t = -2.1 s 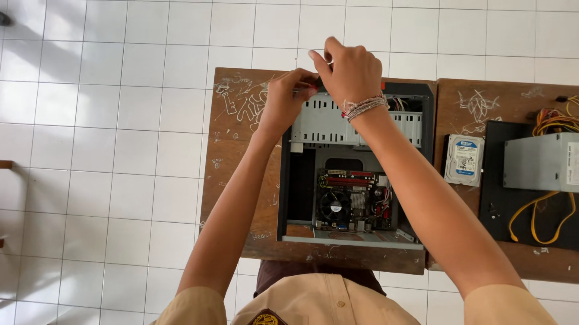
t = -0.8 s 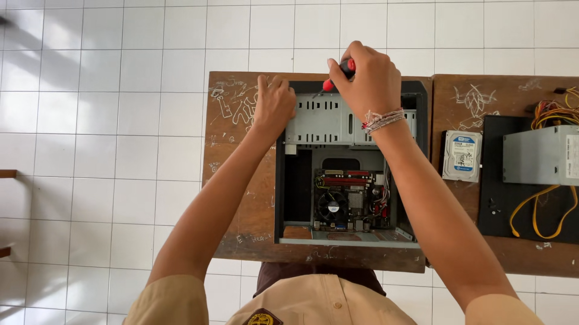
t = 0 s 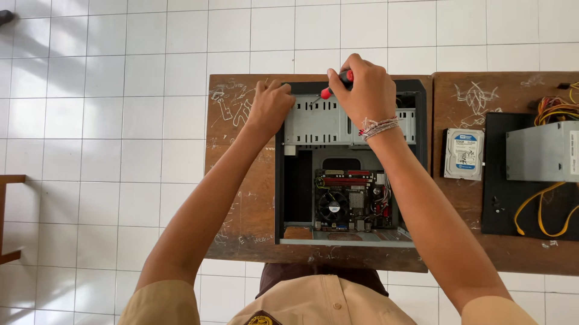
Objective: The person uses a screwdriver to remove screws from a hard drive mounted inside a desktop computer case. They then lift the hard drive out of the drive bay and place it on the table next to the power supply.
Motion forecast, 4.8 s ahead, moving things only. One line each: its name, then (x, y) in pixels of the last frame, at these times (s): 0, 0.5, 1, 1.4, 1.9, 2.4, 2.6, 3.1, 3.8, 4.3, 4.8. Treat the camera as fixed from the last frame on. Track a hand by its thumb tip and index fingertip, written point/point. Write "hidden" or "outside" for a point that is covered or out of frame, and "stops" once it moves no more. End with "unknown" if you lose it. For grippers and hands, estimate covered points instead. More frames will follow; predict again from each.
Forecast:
red and black screwdriver: (331, 89) (331, 89) (318, 85) (252, 104) (259, 120) (264, 124) (263, 124) (266, 125) stops
left hand: (279, 106)/(283, 111) (275, 110)/(282, 108) (295, 120)/(303, 81) (261, 119)/(267, 120) (268, 132)/(275, 132) (272, 135)/(277, 135) stops
right hand: (329, 71)/(344, 77) (332, 70)/(347, 78) (326, 59)/(338, 71) (290, 110)/(289, 104) (287, 104)/(291, 106) (288, 104)/(289, 103) (291, 106)/(293, 103) (289, 107)/(291, 106) (288, 106)/(292, 104) (290, 105)/(291, 102) (295, 108)/(291, 102)

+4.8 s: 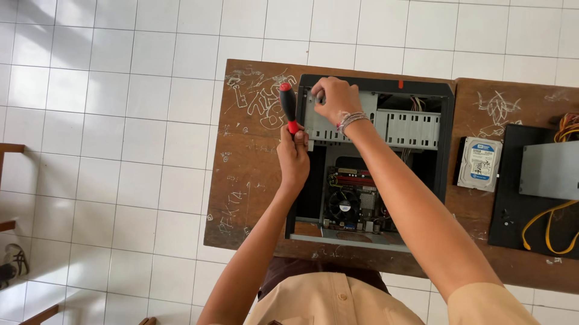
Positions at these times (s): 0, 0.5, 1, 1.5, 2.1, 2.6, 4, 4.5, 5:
red and black screwdriver: (291, 119) (292, 120) (293, 120) (293, 121) (294, 121) (300, 108) (321, 72) stops
left hand: (297, 131)/(302, 131) (297, 130)/(302, 132) (298, 131)/(303, 132) (297, 131)/(303, 133) (298, 131)/(303, 133) (304, 124)/(308, 121) (313, 96)/(315, 87) (311, 93)/(315, 79) (315, 84)/(316, 74)
right hand: (318, 104)/(314, 97) (310, 101)/(313, 100) (314, 101)/(313, 99) (311, 101)/(313, 102) (316, 95)/(316, 92) (308, 82)/(303, 83) (315, 84)/(317, 50) (311, 79)/(317, 45) (318, 74)/(317, 41)

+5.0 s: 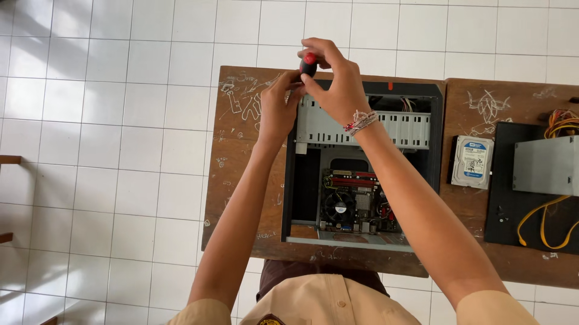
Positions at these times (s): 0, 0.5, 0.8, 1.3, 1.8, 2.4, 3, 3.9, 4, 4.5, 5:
right hand: (305, 76)/(302, 44) (300, 76)/(300, 51) (293, 84)/(303, 62) (296, 84)/(308, 66) (299, 83)/(301, 50) (299, 85)/(301, 56) (304, 85)/(304, 46) (298, 84)/(301, 55) (299, 84)/(302, 50) (301, 84)/(303, 55) (297, 85)/(304, 55)

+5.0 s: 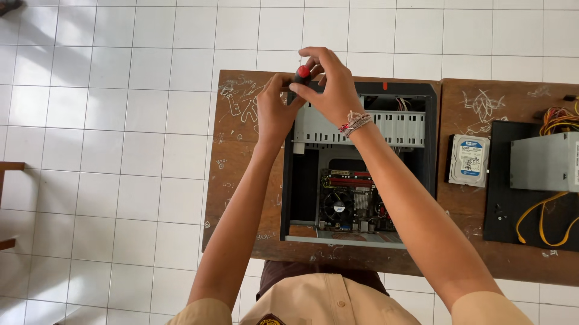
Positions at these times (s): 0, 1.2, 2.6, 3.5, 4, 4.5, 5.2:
red and black screwdriver: (300, 80) (281, 119) (283, 127) stops
left hand: (303, 94)/(298, 82) (285, 121)/(288, 132) (287, 129)/(290, 136) stops
right hand: (292, 86)/(299, 56) (300, 104)/(302, 104) (302, 104)/(306, 104) (301, 106)/(305, 105) (303, 107)/(305, 100) (304, 107)/(304, 102) (303, 107)/(307, 110)

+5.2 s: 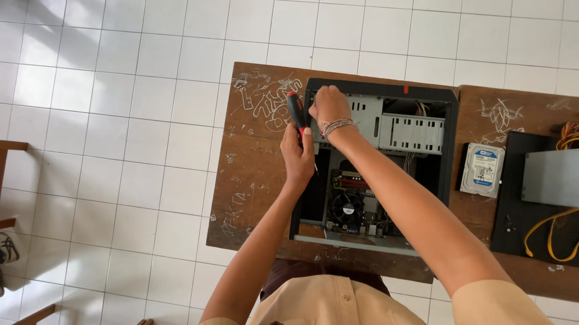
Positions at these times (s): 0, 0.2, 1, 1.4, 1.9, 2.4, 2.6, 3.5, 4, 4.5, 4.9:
red and black screwdriver: (300, 125) (300, 125) (299, 135) (321, 180) (325, 175) stops
left hand: (305, 127)/(306, 134) (305, 127)/(306, 134) (309, 138)/(313, 143) (333, 177)/(333, 190) (329, 171)/(327, 165) (327, 169)/(312, 149) (329, 172)/(313, 150) stops
right hand: (318, 105)/(322, 108) (317, 103)/(321, 101) (322, 96)/(322, 95) (317, 103)/(317, 103) (316, 106)/(321, 105) (317, 106)/(320, 99) (320, 103)/(318, 99) (316, 106)/(320, 110) (317, 107)/(319, 100) (332, 95)/(331, 87) (319, 103)/(320, 97)

